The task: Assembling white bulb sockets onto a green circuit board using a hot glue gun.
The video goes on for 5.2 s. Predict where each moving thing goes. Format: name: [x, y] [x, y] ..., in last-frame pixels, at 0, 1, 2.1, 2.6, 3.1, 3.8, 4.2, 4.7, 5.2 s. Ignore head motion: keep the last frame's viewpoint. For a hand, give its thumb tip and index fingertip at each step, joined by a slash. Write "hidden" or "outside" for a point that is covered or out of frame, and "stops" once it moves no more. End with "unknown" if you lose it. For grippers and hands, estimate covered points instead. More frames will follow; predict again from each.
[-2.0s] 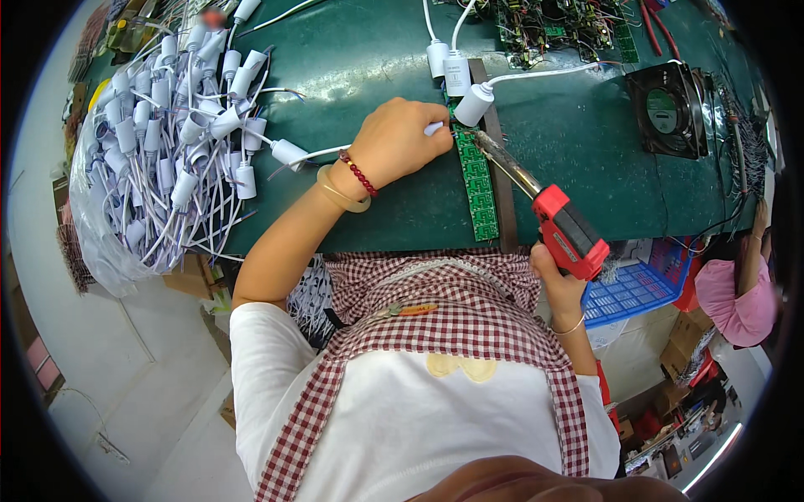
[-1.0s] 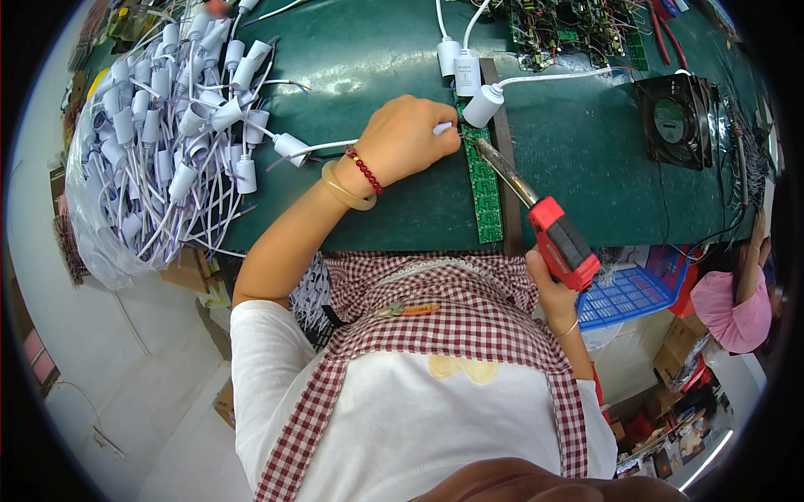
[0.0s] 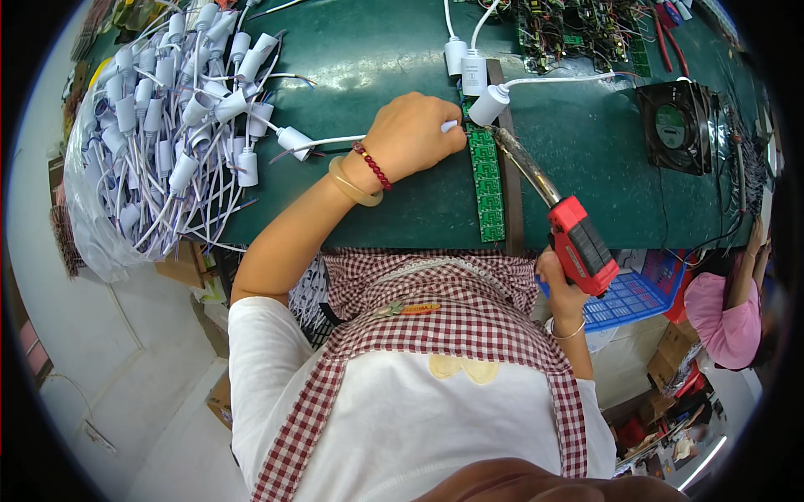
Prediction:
red soldering gun: [572, 228] [588, 240] [612, 240] [595, 181] [602, 206] [562, 235] [554, 237] [556, 241] [561, 242]
white bulb socket with cable: [447, 127] [444, 131] [445, 106] stops
white bulb socket with cable: hidden hidden outside [494, 227] [491, 253] [446, 146] stops
left hand: [455, 132]/[447, 131] [449, 140]/[440, 124] outside [504, 218]/[501, 213] [504, 247]/[504, 242] [454, 145]/[445, 141] stops
right hand: [539, 254]/[544, 254] [551, 259]/[553, 258] [579, 259]/[588, 236] [538, 225]/[553, 203] [537, 243]/[562, 202] [532, 265]/[541, 252] stops

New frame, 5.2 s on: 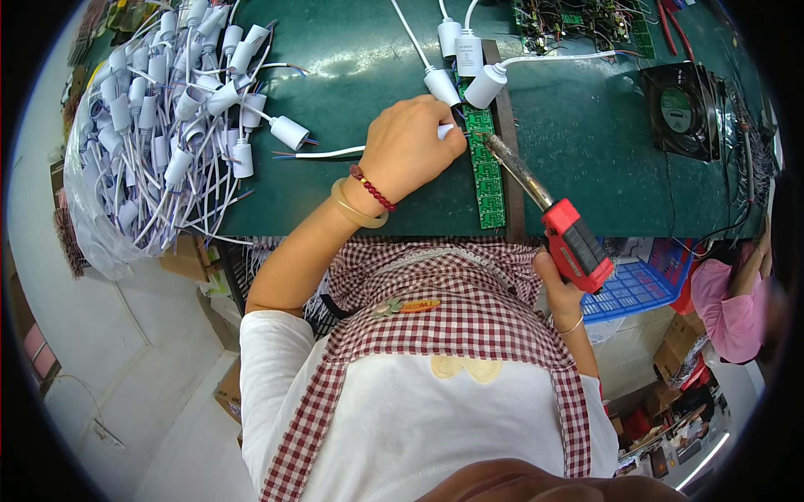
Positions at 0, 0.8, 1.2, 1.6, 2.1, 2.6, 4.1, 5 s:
red soldering gun: [565, 230] [577, 230] [583, 229] [605, 232] [613, 237] [627, 228] [570, 239] [566, 244]
white bulb socket with cable: [445, 131] [443, 131] [442, 129] [438, 139] [461, 102] stops
white bulb socket with cable: [289, 132] [289, 132] [289, 132] [289, 132] [289, 132] [389, 149] [444, 150] [445, 149]
left hand: [452, 130]/[442, 129] [451, 130]/[441, 129] [451, 128]/[441, 128] [423, 146]/[419, 128] [392, 97]/[433, 66] [383, 164]/[380, 124] [451, 149]/[445, 150] [453, 146]/[444, 144]
right hand: [533, 258]/[541, 243] [547, 254]/[557, 230] [549, 252]/[560, 226] [568, 249]/[581, 222] [578, 253]/[590, 229] [586, 245]/[598, 218] [543, 266]/[552, 242] [531, 272]/[536, 262]

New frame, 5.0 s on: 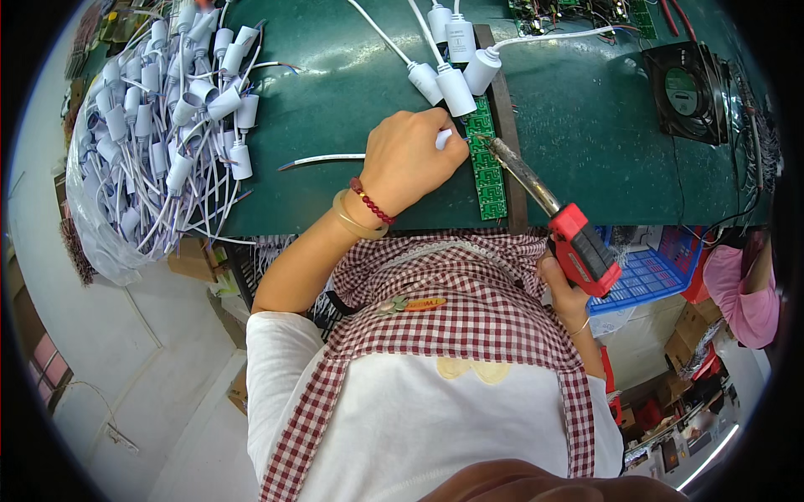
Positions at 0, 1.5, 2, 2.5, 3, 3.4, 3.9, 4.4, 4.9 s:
red soldering gun: [573, 233] [591, 236] [594, 235] [604, 239] [631, 243] [637, 234] [636, 241] [608, 245] [580, 247]
white bulb socket with cable: [443, 139] [446, 137] [445, 137] [434, 145] [488, 108] [486, 115] stops
white bulb socket with cable: hidden hidden hidden hidden hidden [253, 34] [336, 41] [440, 153] [445, 156]
left hand: [451, 136]/[442, 134] [453, 138]/[443, 134] [452, 137]/[443, 135] [441, 152]/[424, 134] [471, 127]/[495, 122] [260, 47]/[241, 46] [336, 37]/[322, 19] [455, 152]/[445, 146] [454, 155]/[447, 152]
right hand: [538, 264]/[542, 253] [553, 260]/[555, 255] [555, 257]/[558, 252] [564, 257]/[578, 226] [593, 256]/[604, 229] [598, 250]/[611, 223] [594, 256]/[608, 228] [568, 264]/[579, 231] [545, 271]/[549, 264]

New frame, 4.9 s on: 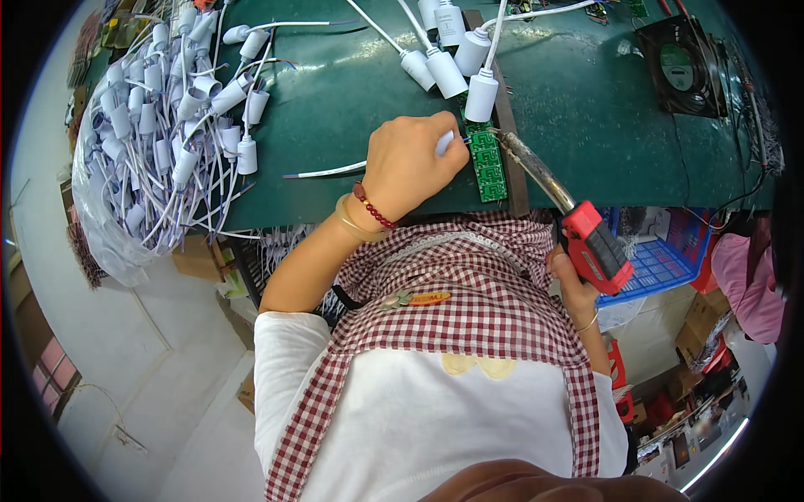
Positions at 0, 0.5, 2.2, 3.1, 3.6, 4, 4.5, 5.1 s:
red soldering gun: [587, 232] [569, 230] [570, 231] [654, 245] [749, 165] [752, 207] [752, 228] [747, 228]
white bulb socket with cable: [445, 143] [445, 140] [447, 138] [447, 136] [433, 136] [437, 142] [437, 109] [441, 114]
white bulb socket with cable: [247, 156] [247, 156] [247, 156] [247, 156] [247, 156] [247, 156] [247, 156] [327, 152]
left hand: [453, 141]/[447, 139] [455, 137]/[451, 136] [454, 138]/[446, 138] [456, 137]/[446, 137] [449, 134]/[435, 136] [449, 140]/[438, 139] [439, 140]/[451, 126] [277, 65]/[270, 62]
right hand: [551, 258]/[555, 251] [540, 256]/[546, 248] [542, 256]/[547, 247] [615, 264]/[627, 238] [731, 170]/[732, 165] [730, 188]/[734, 181] [729, 215]/[736, 203] [723, 220]/[732, 205]

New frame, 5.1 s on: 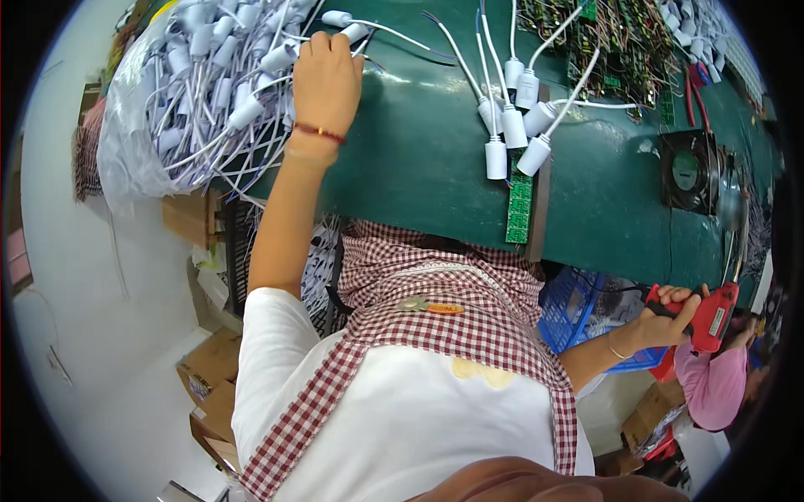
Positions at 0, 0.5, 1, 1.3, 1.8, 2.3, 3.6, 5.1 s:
red soldering gun: [716, 305] [714, 305] [712, 293] [683, 290] [599, 298] [568, 295] [589, 258] [557, 299]
white bulb socket with cable: [372, 152] [446, 181] [441, 203] [469, 193] [482, 195] [482, 198] [494, 264] [483, 196]
left hand: [361, 63]/[357, 57] [380, 74]/[394, 76] [435, 220]/[452, 193] [479, 197]/[479, 186] [490, 197]/[485, 194] [489, 198]/[485, 193] [515, 266]/[512, 258] [492, 195]/[486, 191]
right hand: [696, 297]/[706, 286] [692, 296]/[701, 282] [686, 291]/[695, 272] [653, 292]/[663, 269] [565, 315]/[578, 290] [537, 319]/[542, 310] [520, 274]/[550, 244] [528, 315]/[536, 307]

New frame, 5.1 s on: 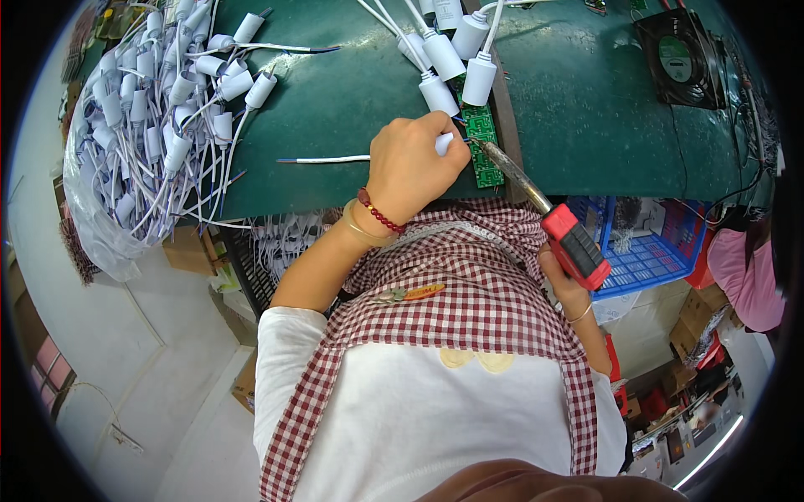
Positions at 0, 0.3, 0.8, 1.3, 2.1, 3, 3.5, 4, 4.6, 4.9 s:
red soldering gun: [565, 233] [568, 236] [573, 240] [577, 238] [594, 238] [616, 236] [645, 243] [642, 225] [565, 181] [586, 187]
white bulb socket with cable: [443, 143] [443, 143] [444, 142] [444, 142] [446, 142] [436, 147] [492, 117] stops
white bulb socket with cable: [260, 90] [260, 90] [260, 90] [260, 90] [260, 90] [260, 90] [260, 90] [399, 125] [469, 221] [443, 170]
left hand: [454, 138]/[447, 136] [453, 136]/[445, 136] [452, 137]/[445, 137] [453, 137]/[445, 138] [452, 137]/[446, 135] [427, 172]/[421, 144] [429, 101]/[478, 83] [402, 131]/[403, 107] [481, 224]/[478, 222] [461, 172]/[458, 167]
right hand: [538, 258]/[545, 248] [540, 263]/[546, 252] [539, 265]/[544, 253] [541, 264]/[545, 255] [559, 254]/[559, 248] [577, 249]/[587, 218] [611, 253]/[624, 223] [596, 240]/[609, 206] [501, 215]/[509, 191] [525, 214]/[537, 195]

